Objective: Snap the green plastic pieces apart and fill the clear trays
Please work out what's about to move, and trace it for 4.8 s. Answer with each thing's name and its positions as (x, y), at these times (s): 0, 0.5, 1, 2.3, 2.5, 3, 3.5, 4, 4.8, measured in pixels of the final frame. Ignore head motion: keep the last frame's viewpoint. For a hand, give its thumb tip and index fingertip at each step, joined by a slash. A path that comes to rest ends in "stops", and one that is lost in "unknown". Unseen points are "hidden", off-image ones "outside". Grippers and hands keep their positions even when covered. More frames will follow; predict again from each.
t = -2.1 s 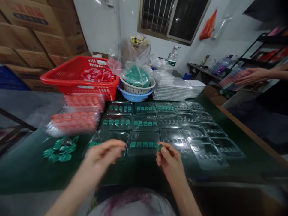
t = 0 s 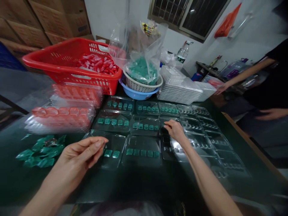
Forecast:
green plastic piece: hidden hidden hidden (118, 144) (125, 144) (131, 146) (188, 126) (171, 125) (171, 128)
red plastic piece: hidden hidden hidden (115, 144) (115, 145) (115, 144) (104, 138) (114, 138) (135, 149)
left hand: (104, 144)/(106, 140) (23, 146)/(26, 139) (49, 148)/(57, 143) (116, 143)/(118, 145) (116, 144)/(118, 143) (116, 142)/(116, 144) (103, 137)/(102, 138) (113, 142)/(112, 136) (132, 145)/(134, 148)
right hand: (166, 126)/(164, 123) (166, 129)/(164, 128) (145, 135)/(142, 125) (119, 149)/(115, 141) (126, 146)/(122, 143) (131, 149)/(130, 144) (189, 127)/(188, 125) (173, 125)/(172, 123) (149, 147)/(147, 137)

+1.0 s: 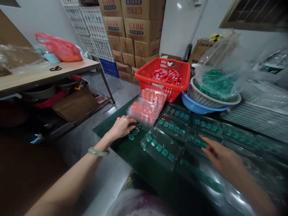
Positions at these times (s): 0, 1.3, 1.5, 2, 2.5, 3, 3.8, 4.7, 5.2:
green plastic piece: hidden (187, 146) (192, 149) (197, 154) outside (243, 155) (246, 159) stops
red plastic piece: hidden (184, 144) (185, 145) (185, 145) (172, 135) (179, 138) (203, 160) outside hidden
left hand: (135, 126)/(137, 124) (187, 144)/(187, 147) (187, 145)/(187, 145) (187, 143)/(186, 145) (171, 134)/(171, 134) (178, 141)/(178, 136) (201, 154)/(202, 158) unknown
right hand: (205, 149)/(203, 138) (186, 150)/(185, 141) (194, 152)/(191, 147) (197, 157)/(197, 152) outside (248, 157)/(245, 153) (218, 167)/(217, 154) outside (167, 131)/(162, 129)

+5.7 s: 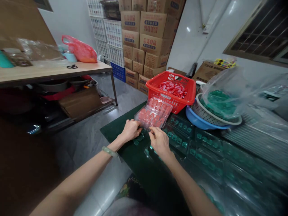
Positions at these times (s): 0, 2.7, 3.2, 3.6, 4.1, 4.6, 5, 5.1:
bunch of green plastic pieces: (139, 137) (141, 136) (154, 147) (173, 168) (206, 205) (212, 209) (196, 184) (195, 184)
green plastic piece: hidden hidden hidden hidden (241, 207) outside outside (278, 191)
left hand: (142, 129)/(142, 129) (145, 138)/(146, 134) (161, 141)/(161, 140) unknown

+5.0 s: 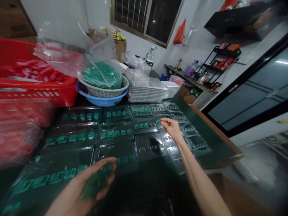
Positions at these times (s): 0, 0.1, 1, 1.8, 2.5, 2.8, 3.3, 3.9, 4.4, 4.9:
bunch of green plastic pieces: (97, 181) (96, 182) (103, 175) (107, 178) (110, 177) (110, 172) (110, 173) (113, 174) (111, 176) (116, 173)
green plastic piece: (160, 122) (156, 122) (151, 125) stops
green plastic piece: hidden hidden hidden (119, 164) (127, 161) (127, 159) (127, 164) (127, 168) (126, 171) (131, 173)
left hand: (109, 162)/(114, 158) (108, 163)/(112, 157) (113, 158)/(115, 154) (116, 158)/(117, 159) (119, 162)/(122, 160) (124, 163)/(125, 161) (125, 167)/(123, 169) (126, 170)/(125, 174) (124, 172)/(124, 173) (127, 173)/(127, 170)
right hand: (164, 122)/(162, 119) (157, 121)/(156, 119) (152, 125)/(150, 127) (121, 170)/(115, 161) (132, 162)/(133, 155) (130, 165)/(131, 158) (129, 168)/(130, 163) (131, 170)/(131, 164) (129, 174)/(129, 165) (134, 177)/(136, 168)

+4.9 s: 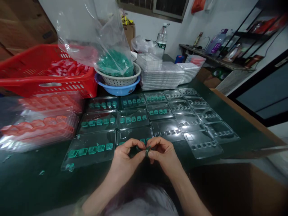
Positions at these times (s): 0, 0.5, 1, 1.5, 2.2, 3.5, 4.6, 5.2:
bunch of green plastic pieces: (134, 151) (136, 150) (133, 150) (135, 152) (130, 153) (123, 152) (125, 160) (126, 160)
green plastic piece: (148, 151) (148, 152) (144, 150) (145, 150) (143, 153) (137, 153) (137, 157) (137, 158)
left hand: (144, 151)/(143, 149) (147, 151)/(147, 148) (141, 151)/(142, 150) (140, 151)/(145, 148) (142, 155)/(140, 157) (136, 154)/(133, 153) (132, 157)/(138, 159) (132, 157)/(136, 159)
right hand: (150, 155)/(152, 148) (151, 150)/(150, 148) (146, 148)/(147, 148) (149, 151)/(149, 150) (146, 153)/(147, 146) (140, 153)/(141, 155) (141, 158)/(141, 160) (137, 156)/(140, 158)

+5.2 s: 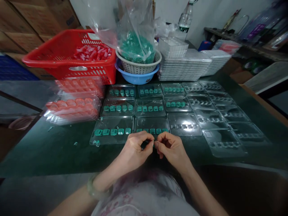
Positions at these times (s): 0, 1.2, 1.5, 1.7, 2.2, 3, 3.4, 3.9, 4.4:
bunch of green plastic pieces: (145, 144) (146, 148) (145, 146) (139, 142) (142, 143) (150, 142) (148, 143) (145, 139) (136, 137)
green plastic piece: (155, 143) (155, 147) (154, 145) (154, 142) (155, 144) (159, 144) (161, 141) (190, 103) (188, 102)
left hand: (151, 142)/(155, 144) (150, 145)/(150, 152) (147, 141)/(151, 145) (149, 140)/(150, 145) (152, 144)/(157, 141) (161, 143)/(160, 144) (160, 139)/(157, 149) (154, 125)/(158, 130) (146, 124)/(148, 128)
right hand: (155, 142)/(158, 145) (158, 147)/(160, 149) (159, 148)/(162, 150) (160, 144)/(163, 147) (158, 147)/(161, 149) (162, 149)/(161, 144) (163, 147)/(162, 142) (189, 106)/(189, 102) (187, 102)/(186, 101)

